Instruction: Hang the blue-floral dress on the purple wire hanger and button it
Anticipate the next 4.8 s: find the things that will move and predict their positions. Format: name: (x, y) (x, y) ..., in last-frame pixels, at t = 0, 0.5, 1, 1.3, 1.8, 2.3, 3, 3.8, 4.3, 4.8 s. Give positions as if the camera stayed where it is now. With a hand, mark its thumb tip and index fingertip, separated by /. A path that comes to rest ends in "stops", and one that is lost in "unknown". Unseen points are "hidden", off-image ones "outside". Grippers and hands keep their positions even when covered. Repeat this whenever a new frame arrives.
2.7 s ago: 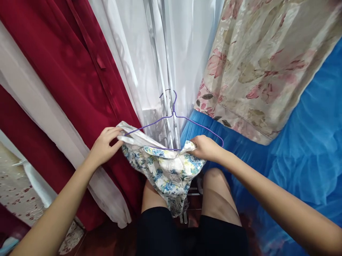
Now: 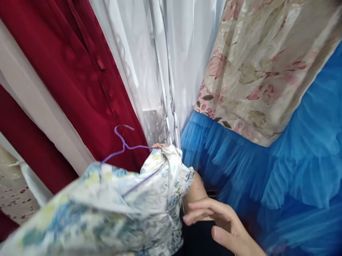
blue-floral white dress: hidden hidden (165, 171) (164, 168) (166, 162) (168, 160) (168, 162) (166, 162) (163, 158) (182, 164)
right hand: (214, 238)/(191, 212) (194, 224)/(181, 224) (190, 199)/(189, 205) (175, 175)/(178, 185) (175, 185)/(176, 194) (174, 186)/(176, 197) (175, 185)/(173, 193) (170, 139)/(165, 143) (172, 152)/(170, 159) (180, 180)/(178, 188)

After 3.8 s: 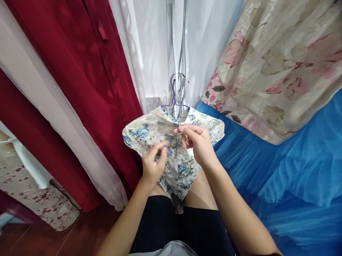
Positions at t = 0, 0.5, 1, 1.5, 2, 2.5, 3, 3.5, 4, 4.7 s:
blue-floral white dress: (174, 151) (170, 146) (185, 154) (190, 190) (214, 197) (214, 180) (208, 171) (179, 162) (170, 147) (177, 150)
purple wire hanger: (174, 114) (174, 114) (174, 114) (174, 114) (174, 114) (174, 114) (174, 114) (174, 114) (174, 114) (145, 111)
left hand: (169, 151)/(172, 145) (144, 103)/(147, 105) unknown
right hand: (180, 127)/(173, 131) (178, 142)/(175, 148) (182, 170)/(180, 177) (190, 183)/(186, 175) (224, 177)/(222, 177) (235, 142)/(233, 140) (242, 130)/(241, 129) (198, 117)/(195, 115) (198, 117)/(193, 117) (210, 114)/(195, 127)

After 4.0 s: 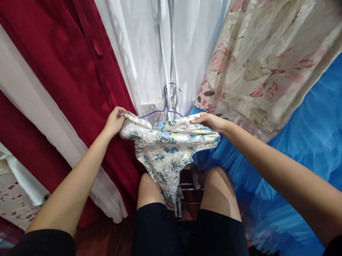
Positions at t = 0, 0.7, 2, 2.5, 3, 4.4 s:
blue-floral white dress: (167, 153) (173, 156) (184, 165) (175, 162) (179, 162) (182, 159)
purple wire hanger: (166, 116) (139, 121) (176, 127) (181, 127) stops
left hand: (126, 119)/(127, 114) (135, 114)/(133, 123) unknown
right hand: (190, 123)/(186, 123) (198, 122)/(186, 134) (230, 130)/(225, 131) (178, 176)/(181, 185) (183, 186)/(188, 196) (183, 134)/(185, 140)

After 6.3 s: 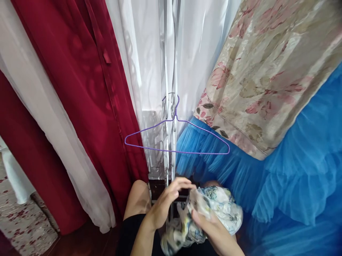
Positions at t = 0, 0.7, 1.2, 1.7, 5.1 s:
blue-floral white dress: (206, 215) (203, 231) (169, 184) (172, 178) hidden
left hand: (181, 191)/(193, 186) (163, 235)/(152, 230) (126, 166)/(130, 163) (147, 142)/(150, 140) unknown

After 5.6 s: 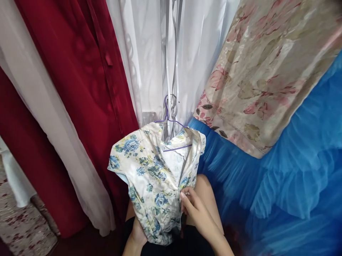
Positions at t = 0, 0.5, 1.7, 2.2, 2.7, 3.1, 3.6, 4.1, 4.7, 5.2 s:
blue-floral white dress: (159, 178) (160, 169) (167, 165) (167, 158) (178, 161) (183, 192) (192, 223) (198, 182) (167, 170) (164, 164)
left hand: (143, 197)/(149, 189) (144, 199)/(138, 196) (170, 184)/(170, 179) (146, 128)/(148, 127) (138, 159)/(137, 159) (171, 176)/(173, 177) (189, 209)/(190, 196) (168, 191)/(160, 198) (136, 161)/(133, 164) (129, 126)/(129, 122)
right hand: (182, 192)/(181, 199) (174, 194)/(176, 207) (172, 135)/(170, 143) (167, 153)/(168, 161) (174, 164)/(171, 171) (190, 189)/(187, 194) (191, 222)/(192, 218) (216, 141)/(221, 144) (186, 131)/(184, 132) (185, 134)/(182, 136)

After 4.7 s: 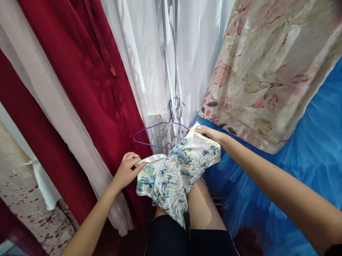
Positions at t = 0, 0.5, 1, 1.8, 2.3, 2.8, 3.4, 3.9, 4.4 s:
blue-floral white dress: (176, 172) (173, 166) (186, 162) (135, 209) (173, 181) (176, 171) (180, 172) (186, 166) (187, 162)
purple wire hanger: (170, 135) (170, 135) (172, 131) (123, 167) (186, 146) (182, 139) (185, 136) stops
left hand: (146, 165)/(143, 167) (136, 132)/(136, 127) (151, 136)/(150, 136) (135, 127)/(138, 144) unknown
right hand: (192, 132)/(190, 133) (191, 135)/(189, 137) (216, 136)/(204, 140) (191, 191)/(175, 166) (217, 161)/(222, 143) (215, 156)/(217, 136) (189, 185)/(194, 198) (198, 188)/(206, 204) (195, 195)/(194, 210)

